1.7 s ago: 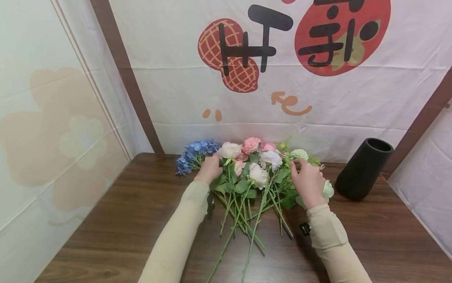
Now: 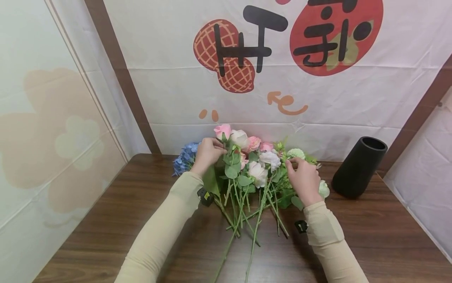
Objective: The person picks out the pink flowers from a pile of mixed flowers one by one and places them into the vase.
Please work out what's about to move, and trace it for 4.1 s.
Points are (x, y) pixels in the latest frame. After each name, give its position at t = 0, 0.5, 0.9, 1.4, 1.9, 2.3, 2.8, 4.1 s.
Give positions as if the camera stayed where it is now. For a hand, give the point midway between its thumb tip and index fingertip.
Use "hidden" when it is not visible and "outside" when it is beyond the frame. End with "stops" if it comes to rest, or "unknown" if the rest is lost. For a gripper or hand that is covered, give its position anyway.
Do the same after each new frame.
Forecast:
pink rose with a single bloom: (223, 134) (229, 123) (235, 115) (233, 101) (238, 103) (243, 93) (264, 84) (244, 78)
left hand: (216, 150) (221, 140) (220, 133) (218, 121) (223, 122) (228, 114) (252, 108) (249, 99)
right hand: (277, 160) (273, 159) (272, 158) (272, 156) (273, 157) (271, 155) (284, 150) (286, 138)

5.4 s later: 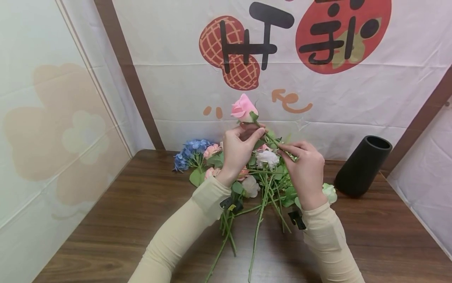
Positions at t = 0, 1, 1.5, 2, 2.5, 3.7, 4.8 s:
pink rose with a single bloom: (246, 112) (275, 92) (308, 75) (361, 48) (411, 24) (419, 33) (398, 67)
left hand: (256, 129) (228, 137) (204, 146) (189, 151) (181, 154) (161, 163) (147, 166)
right hand: (269, 148) (291, 131) (318, 117) (350, 100) (380, 85) (383, 89) (370, 112)

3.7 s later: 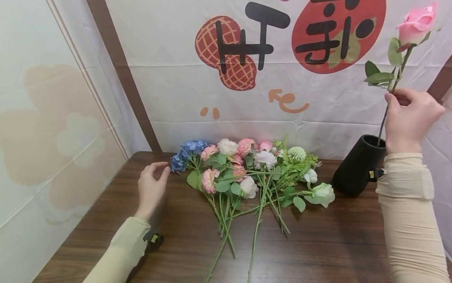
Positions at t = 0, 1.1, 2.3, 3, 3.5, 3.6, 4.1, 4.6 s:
pink rose with a single bloom: (414, 32) (394, 67) (382, 91) (371, 100) (374, 97) (374, 97) (381, 99) (388, 100)
left hand: (158, 165) (144, 168) (134, 171) stops
right hand: (379, 89) (367, 112) (360, 132) (356, 125) (364, 122) (367, 122) (371, 126) (377, 129)

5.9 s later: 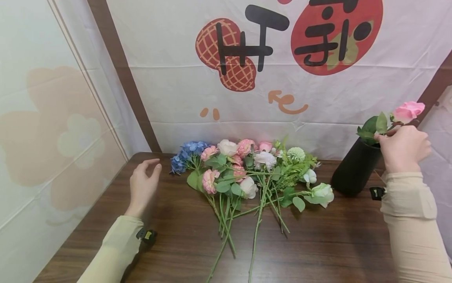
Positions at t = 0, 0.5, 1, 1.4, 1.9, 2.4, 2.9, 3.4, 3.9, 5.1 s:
coral-pink peony stem with two blooms and a bud: (213, 180) (213, 180) (213, 180) (213, 180) (213, 180) (213, 180) (222, 182) (222, 182) (221, 179) (219, 166)
left hand: (150, 162) (165, 155) (183, 149) (197, 152) (212, 164) (221, 171) (218, 177) (220, 183) (217, 179) (210, 158)
right hand: (372, 135) (376, 131) (362, 124) (336, 130) (306, 144) (288, 158) stops

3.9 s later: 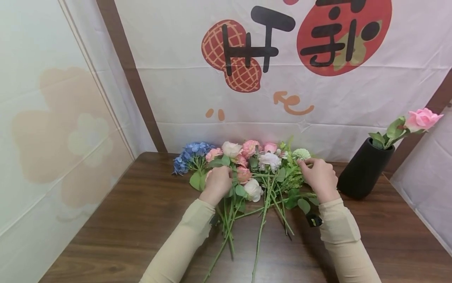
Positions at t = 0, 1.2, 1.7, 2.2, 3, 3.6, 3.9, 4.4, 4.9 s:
coral-pink peony stem with two blooms and a bud: (225, 178) (223, 166) (223, 159) (219, 149) (230, 135) (242, 131) (243, 130) (244, 130) (248, 130)
left hand: (222, 179) (215, 158) (212, 153) (207, 148) (211, 144) (222, 140) (224, 140) (228, 141) (234, 143)
right hand: (290, 161) (291, 161) (290, 161) (284, 161) (271, 155) (254, 150) (244, 153) stops

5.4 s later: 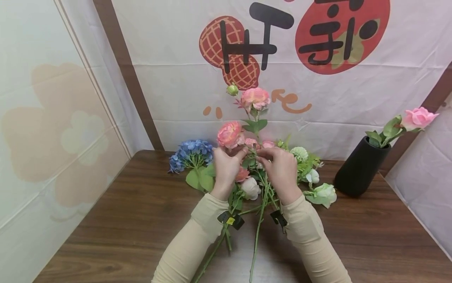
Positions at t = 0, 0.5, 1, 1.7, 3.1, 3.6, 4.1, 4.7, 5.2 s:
coral-pink peony stem with two blooms and a bud: (251, 130) (257, 129) (272, 115) (286, 103) (341, 80) (357, 77) (373, 76) (385, 82) (383, 94)
left hand: (236, 143) (234, 144) (211, 148) (190, 155) (157, 160) (151, 164) (151, 165) (145, 168) (142, 168)
right hand: (247, 154) (250, 152) (264, 140) (275, 128) (319, 105) (335, 102) (347, 99) (355, 104) (355, 115)

